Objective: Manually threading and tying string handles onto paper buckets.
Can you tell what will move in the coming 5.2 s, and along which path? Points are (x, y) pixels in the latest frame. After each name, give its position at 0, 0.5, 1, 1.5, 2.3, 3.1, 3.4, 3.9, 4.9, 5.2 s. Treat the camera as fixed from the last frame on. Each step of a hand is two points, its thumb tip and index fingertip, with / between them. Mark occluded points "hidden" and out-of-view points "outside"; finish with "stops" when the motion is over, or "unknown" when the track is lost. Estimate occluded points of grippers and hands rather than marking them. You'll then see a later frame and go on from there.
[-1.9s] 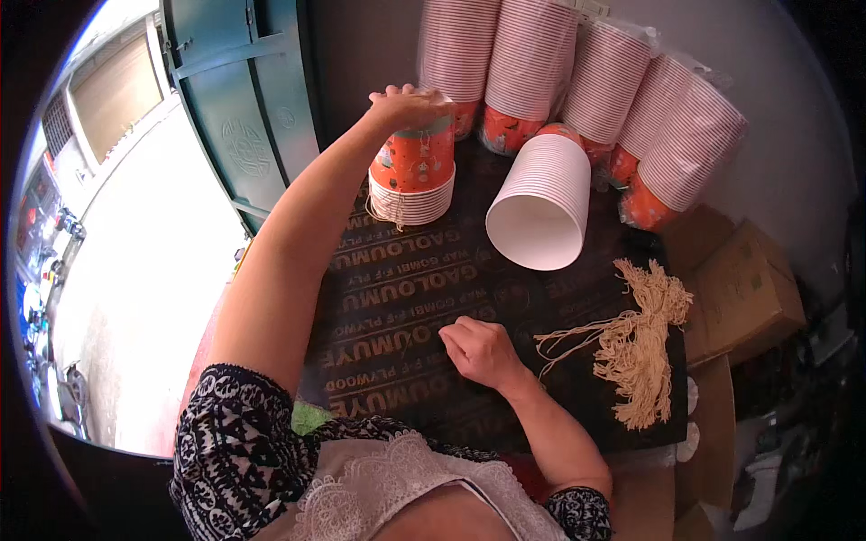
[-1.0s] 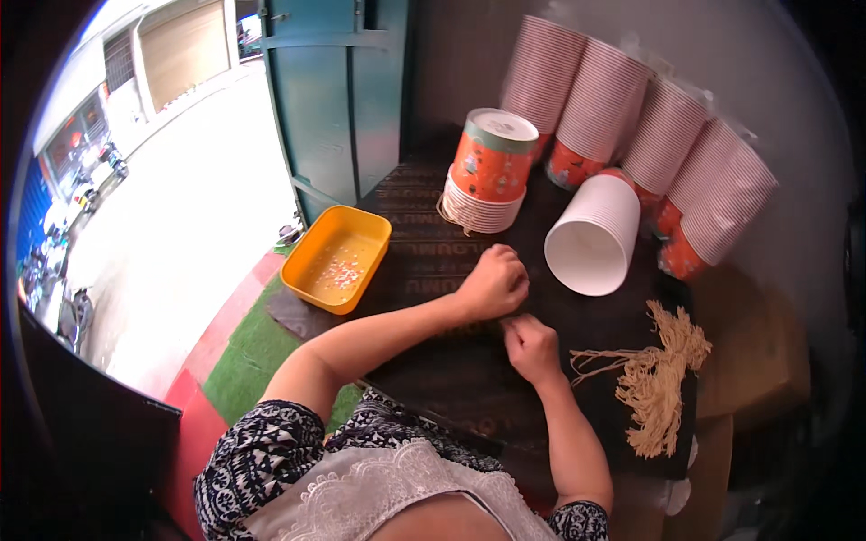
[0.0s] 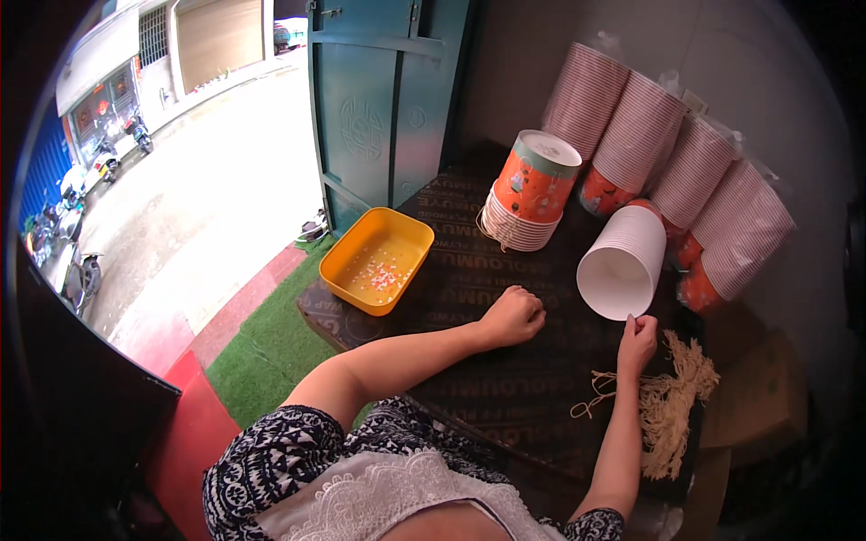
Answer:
orange printed paper bucket: (617, 280) (614, 277) (613, 278) (607, 291) (553, 290) (545, 295) (549, 294) (551, 278) (542, 278) (536, 283)
left hand: (542, 317)/(531, 318) (540, 317)/(531, 319) (539, 318)/(530, 321) (538, 315)/(530, 318) (514, 246)/(514, 229) (525, 272)/(516, 241) (526, 277)/(519, 242) (511, 260)/(507, 238) (510, 256)/(503, 254) (506, 253)/(502, 253)
right hand: (631, 316)/(638, 324) (634, 309)/(640, 318) (635, 308)/(639, 315) (625, 324)/(634, 311) (599, 303)/(587, 302) (584, 316)/(586, 308) (587, 320)/(591, 311) (557, 335)/(559, 331) (549, 342)/(551, 337) (552, 341)/(548, 335)

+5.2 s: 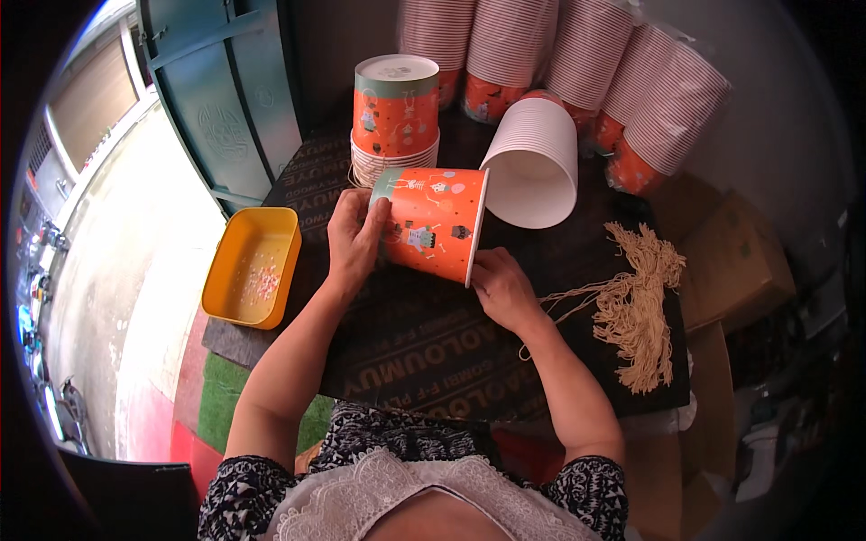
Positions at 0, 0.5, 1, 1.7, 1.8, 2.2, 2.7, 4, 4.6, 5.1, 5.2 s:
orange printed paper bucket: (430, 222) (450, 217) (446, 214) (458, 212) (459, 212) (460, 212) (458, 211) (422, 233) stops
piece of tan string: (526, 349) (526, 349) (526, 349) (526, 349) (526, 349) (526, 349) (526, 349) (526, 349) (542, 331) (551, 319) (552, 322)
left hand: (380, 203)/(378, 204) (401, 218)/(391, 215) (452, 271)/(448, 263) (454, 268)/(447, 257) (453, 268)/(447, 258) (451, 269)/(447, 259) (367, 228)/(361, 222) (328, 251)/(339, 242) (359, 312)/(370, 306) (422, 348)/(427, 336) (429, 350)/(432, 329)
right hand: (474, 279)/(466, 275) (496, 251)/(484, 243) (475, 263)/(475, 255) (460, 276)/(464, 270) (459, 276)/(464, 270) (459, 278)/(463, 270) (478, 265)/(485, 260) (478, 265)/(478, 257) (539, 344)/(551, 342) (484, 332)/(493, 332) (468, 326)/(475, 330)

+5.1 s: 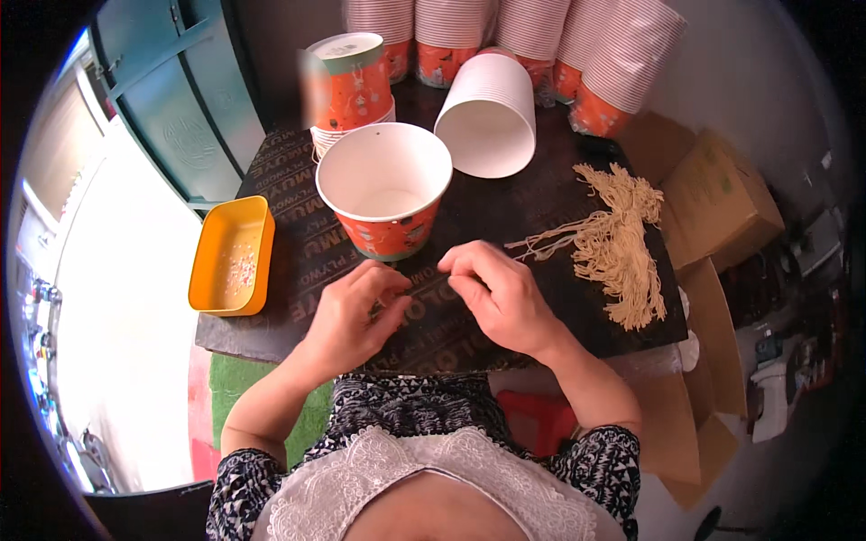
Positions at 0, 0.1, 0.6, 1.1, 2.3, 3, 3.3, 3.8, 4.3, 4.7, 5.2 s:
orange printed paper bucket: (384, 191) (384, 191) (384, 191) (384, 191) (384, 191) (386, 186) (383, 186) (382, 183) (377, 177) (366, 196) (369, 201)
piece of tan string: (521, 254) (523, 257) (509, 279) (497, 289) (494, 278) (495, 273) (493, 275) (502, 270) (518, 261) (512, 264) (505, 263)
left hand: (398, 304)/(401, 290) (405, 305)/(405, 282) (417, 292)/(415, 286) (397, 282)/(389, 303) (362, 295)/(356, 298) (346, 210)/(353, 195) (394, 200)/(405, 198) (400, 208)/(391, 212) (392, 214)/(383, 218) (410, 234)/(407, 236) (410, 231)/(412, 233)
right hand: (456, 278)/(465, 277) (439, 273)/(447, 278) (427, 263)/(417, 252) (408, 299)/(417, 300) (406, 247)/(423, 254) (404, 233)/(418, 239) (401, 229)/(414, 230) (408, 226)/(421, 219) (424, 228)/(430, 219) (417, 244)/(416, 233) (422, 233)/(423, 231)

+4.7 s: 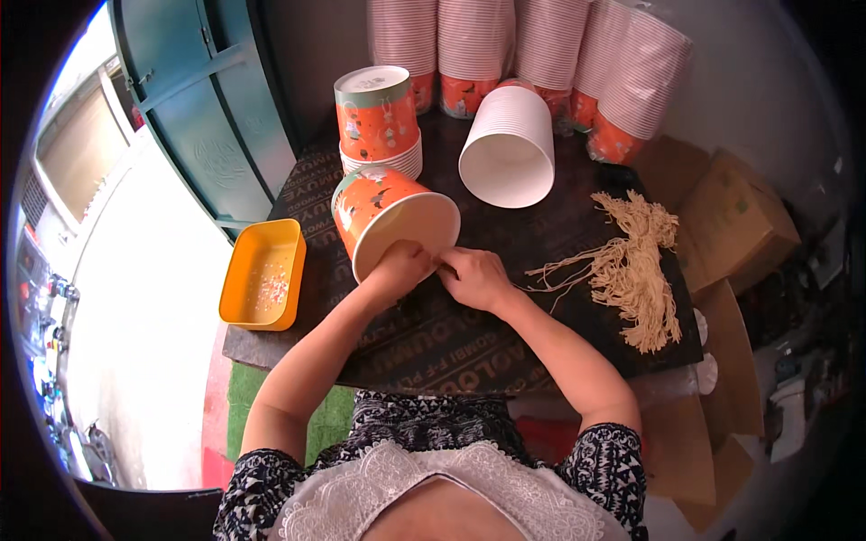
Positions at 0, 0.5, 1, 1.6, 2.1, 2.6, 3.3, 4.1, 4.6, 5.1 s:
orange printed paper bucket: (392, 225) (395, 229) (411, 222) (411, 226) (408, 225) (406, 222) (403, 218) stops
piece of tan string: (530, 289) (524, 289) (532, 292) (535, 296) (534, 295) (540, 277) (537, 272) (529, 261) stops
left hand: (434, 261)/(431, 263) (433, 258)/(436, 260) (455, 267)/(459, 263) (444, 268)/(441, 270) (433, 263)/(426, 263) (442, 255)/(440, 259) (439, 255)/(438, 257) (439, 250)/(436, 254) stops
right hand: (440, 271)/(440, 260) (445, 260)/(446, 258) (455, 255)/(458, 259) (460, 247)/(470, 258) (452, 251)/(467, 261) (456, 243)/(471, 250) (454, 248)/(455, 250) (457, 249)/(449, 237) (451, 250)/(446, 239) (453, 251)/(454, 247)

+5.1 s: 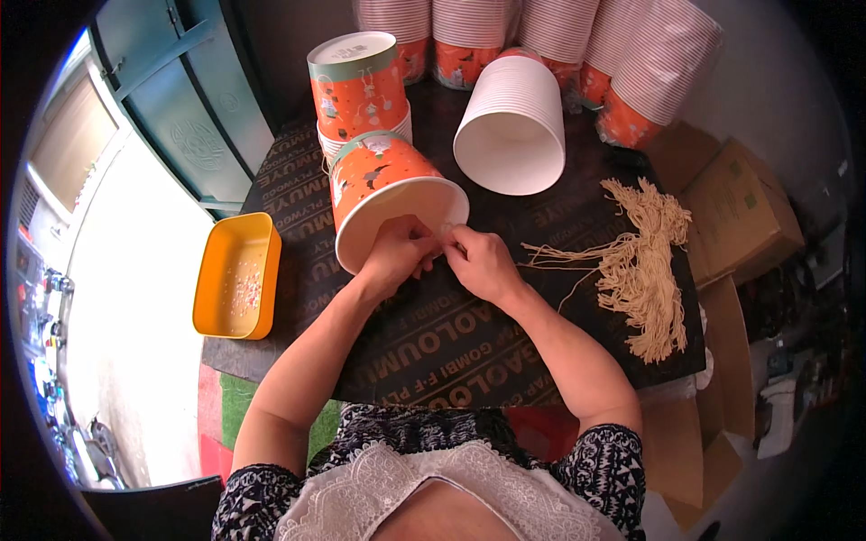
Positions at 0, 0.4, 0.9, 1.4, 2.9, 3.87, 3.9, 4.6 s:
piece of tan string: (533, 258) (534, 258) (398, 313) (397, 314) (390, 330) (394, 322) (395, 322) (399, 314)
left hand: (437, 239)/(432, 245) (437, 244)/(430, 244) (434, 246)/(430, 245) (434, 246)/(432, 245) (424, 248)/(424, 239) (429, 250)/(427, 244) (430, 250)/(427, 244) (418, 247)/(418, 243)
right hand: (448, 245)/(450, 239) (444, 253)/(449, 251) (426, 284)/(429, 284) (449, 250)/(448, 235) (446, 247)/(447, 241) (446, 246)/(448, 239) (446, 247)/(448, 240) (454, 258)/(454, 251)

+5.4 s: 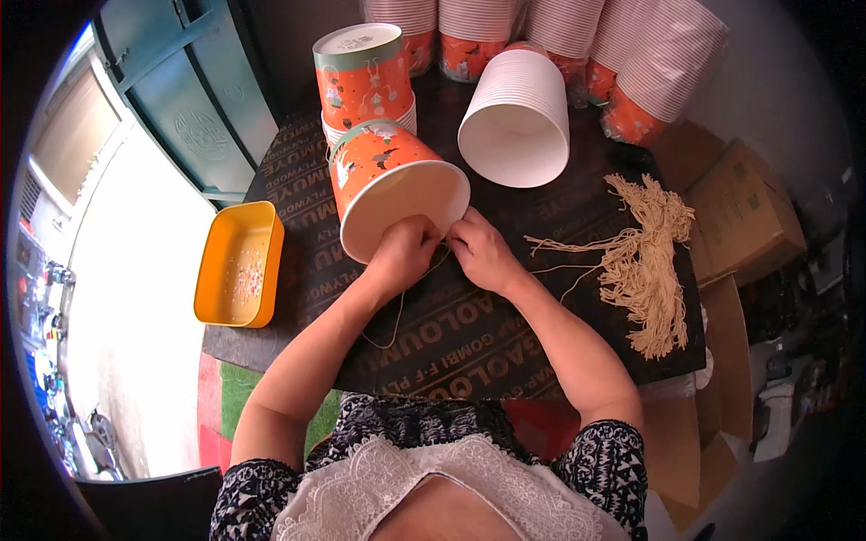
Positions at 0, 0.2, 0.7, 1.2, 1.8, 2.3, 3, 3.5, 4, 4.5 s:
left hand: (435, 238)/(435, 239) (435, 241)/(435, 237) (434, 241)/(435, 238) (438, 231)/(437, 235) (433, 230)/(431, 234) (432, 224)/(435, 229) (420, 225)/(431, 227) (422, 244)/(422, 238) stops
right hand: (452, 239)/(448, 234) (453, 239)/(449, 234) (456, 226)/(466, 212) (450, 236)/(457, 214) (450, 230)/(448, 220) (442, 236)/(444, 229) stops

